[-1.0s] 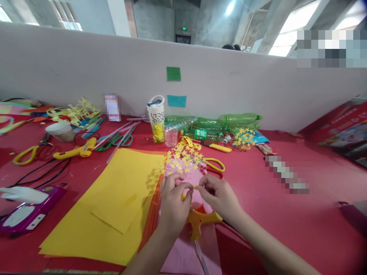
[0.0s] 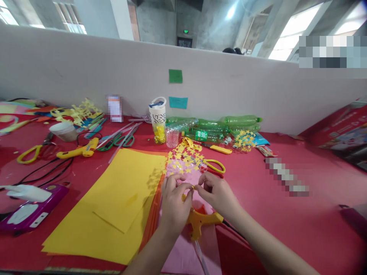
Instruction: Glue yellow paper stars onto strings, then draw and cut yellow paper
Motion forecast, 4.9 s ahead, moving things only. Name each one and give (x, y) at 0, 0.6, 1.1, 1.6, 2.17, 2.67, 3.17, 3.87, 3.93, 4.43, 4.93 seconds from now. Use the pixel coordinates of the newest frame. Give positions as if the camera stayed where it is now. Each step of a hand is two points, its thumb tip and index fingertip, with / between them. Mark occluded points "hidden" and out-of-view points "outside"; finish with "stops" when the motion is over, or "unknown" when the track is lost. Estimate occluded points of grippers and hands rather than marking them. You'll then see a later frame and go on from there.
yellow hot glue gun: (198, 221) (198, 221) (198, 221) (198, 221) (198, 221) (198, 221) (198, 221) (198, 221) (198, 221) (196, 218) (229, 199)
small yellow paper star: (194, 187) (194, 185) (195, 187) (183, 185) (185, 182) (189, 182) (190, 182) (191, 183) (191, 183) hidden hidden
small yellow paper star: hidden (211, 199) (211, 199) (211, 199) (211, 199) (212, 198) (212, 194) (207, 196) (203, 194) (187, 183) (186, 181)
left hand: (188, 188)/(193, 188) (188, 188)/(192, 185) (177, 182)/(170, 172) (173, 163)/(169, 157) (178, 160)/(176, 157) (176, 173)/(172, 164) (194, 192)/(197, 189) (207, 199)/(208, 205) (205, 197)/(205, 203) (183, 186)/(182, 189) (188, 186)/(187, 192)
right hand: (198, 186)/(201, 188) (202, 183)/(206, 187) (216, 178)/(211, 166) (213, 184)/(206, 164) (215, 181)/(211, 167) (215, 202)/(214, 203) (218, 195)/(215, 199) (220, 204)/(213, 205) (218, 210)/(210, 208) (210, 225)/(200, 215) (220, 209)/(215, 209)

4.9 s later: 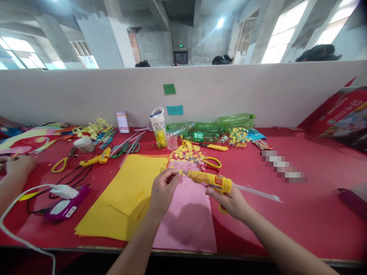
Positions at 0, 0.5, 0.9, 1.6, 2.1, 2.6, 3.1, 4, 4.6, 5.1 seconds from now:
yellow hot glue gun: (212, 181) (211, 181) (211, 180) (204, 197) (197, 203) stops
small yellow paper star: (181, 173) (182, 174) (183, 173) (182, 173) (188, 179) (194, 181) (197, 176) (194, 175) stops
left hand: (181, 175)/(181, 180) (182, 175)/(182, 180) (182, 174)/(183, 180) (178, 174)/(179, 178) (188, 179)/(188, 185) (189, 180)/(190, 188) (190, 175)/(192, 170) (189, 175)/(191, 175) stops
right hand: (205, 189)/(203, 191) (206, 187)/(203, 190) (205, 187)/(200, 186) (206, 200)/(204, 201) (202, 190)/(196, 187) (199, 183)/(197, 185) (201, 177)/(201, 179) (197, 174)/(198, 175) stops

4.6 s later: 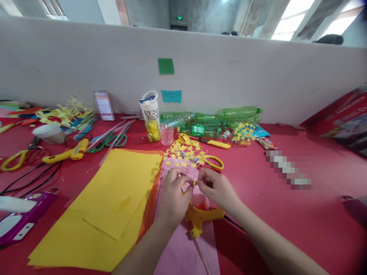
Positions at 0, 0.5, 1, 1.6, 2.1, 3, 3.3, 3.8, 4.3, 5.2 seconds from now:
small yellow paper star: (195, 183) (194, 183) (192, 182) (191, 179) (190, 175) (190, 177) stops
left hand: (187, 184)/(192, 183) (188, 183)/(192, 183) (187, 183)/(192, 182) (188, 180)/(189, 180) (185, 187)/(189, 175) (182, 187)/(191, 176) (181, 190)/(192, 180) (180, 190)/(192, 180) (180, 189)/(191, 178) (177, 185)/(178, 192)
right hand: (200, 183)/(200, 184) (199, 183)/(201, 185) (202, 188)/(193, 185) (209, 181)/(201, 178) (215, 183)/(206, 180) (191, 181)/(188, 182) (191, 181)/(188, 183) (191, 180)/(188, 183) (191, 181)/(188, 182) (226, 180)/(223, 180)

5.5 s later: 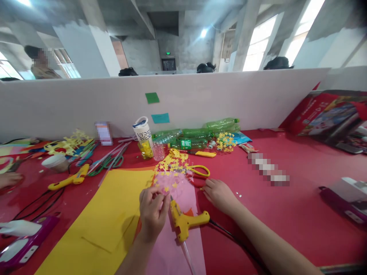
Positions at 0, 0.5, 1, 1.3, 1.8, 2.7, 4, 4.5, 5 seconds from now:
yellow hot glue gun: (183, 222) (183, 222) (183, 222) (183, 222) (183, 222) (203, 209) (205, 195) stops
small yellow paper star: (201, 189) (203, 192) (186, 210) (187, 210) (182, 216) (158, 218) (158, 190) stops
left hand: (167, 194)/(167, 200) (164, 196)/(166, 196) (184, 211)/(184, 210) (185, 213)/(188, 214) (189, 211)/(186, 218) (163, 198)/(165, 205) (167, 185)/(168, 193) stops
right hand: (204, 189)/(206, 194) (205, 189)/(204, 192) (195, 204)/(191, 208) (195, 208)/(191, 211) (195, 216)/(188, 214) (199, 212)/(201, 211) (196, 202)/(193, 197) stops

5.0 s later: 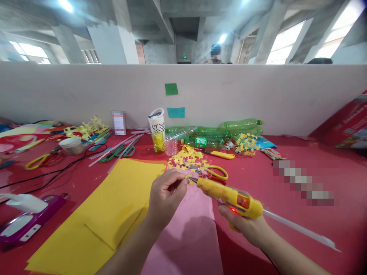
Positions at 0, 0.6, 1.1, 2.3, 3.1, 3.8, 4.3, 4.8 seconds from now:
yellow hot glue gun: (232, 199) (231, 199) (191, 224) (194, 226) stops
small yellow paper star: (189, 178) (188, 178) (181, 178) (208, 181) (204, 184) (202, 184) (200, 181) (196, 182)
left hand: (185, 180)/(187, 188) (185, 181)/(187, 189) (177, 180)/(177, 188) (199, 185)/(201, 178) (200, 184)/(203, 185) (198, 183)/(201, 183) (197, 182)/(199, 183) (193, 182)/(194, 181)
right hand: (217, 206)/(217, 202) (217, 206)/(220, 210) (210, 237)/(198, 227) (213, 183)/(212, 185) (209, 186)/(210, 188) (211, 189)/(203, 185) (210, 191)/(200, 183) (222, 178)/(215, 174)

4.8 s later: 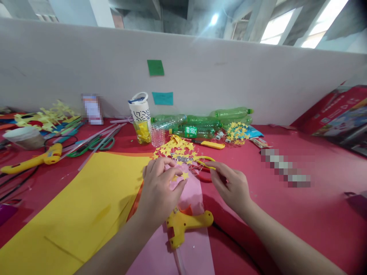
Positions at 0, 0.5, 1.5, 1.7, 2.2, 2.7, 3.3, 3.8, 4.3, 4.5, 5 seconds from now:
yellow hot glue gun: (182, 222) (182, 222) (182, 222) (182, 222) (182, 222) (182, 222) (182, 222) (179, 221) (216, 196) stops
small yellow paper star: hidden (177, 177) (169, 176) (169, 176) (169, 176) (169, 176) (169, 176) hidden hidden hidden hidden
small yellow paper star: (219, 184) (219, 184) (219, 184) (218, 184) (203, 200) (202, 200) (200, 199) (170, 174) (173, 175) (177, 178) (177, 179)
left hand: (182, 176)/(183, 175) (178, 180)/(179, 170) (184, 198)/(194, 194) (186, 199)/(196, 196) (195, 203)/(199, 195) (194, 199)/(194, 206) (190, 199)/(193, 205) (165, 174)/(167, 177) (169, 175)/(170, 179) (173, 177)/(173, 186) (173, 178)/(174, 186)
right hand: (214, 171)/(206, 166) (210, 174)/(202, 166) (220, 184)/(221, 188) (222, 185)/(221, 189) (205, 197)/(201, 201) (204, 199)/(201, 203) (205, 197)/(197, 196) (199, 230)/(184, 216) (208, 207)/(204, 201) (208, 207)/(206, 202) (207, 204)/(206, 203)

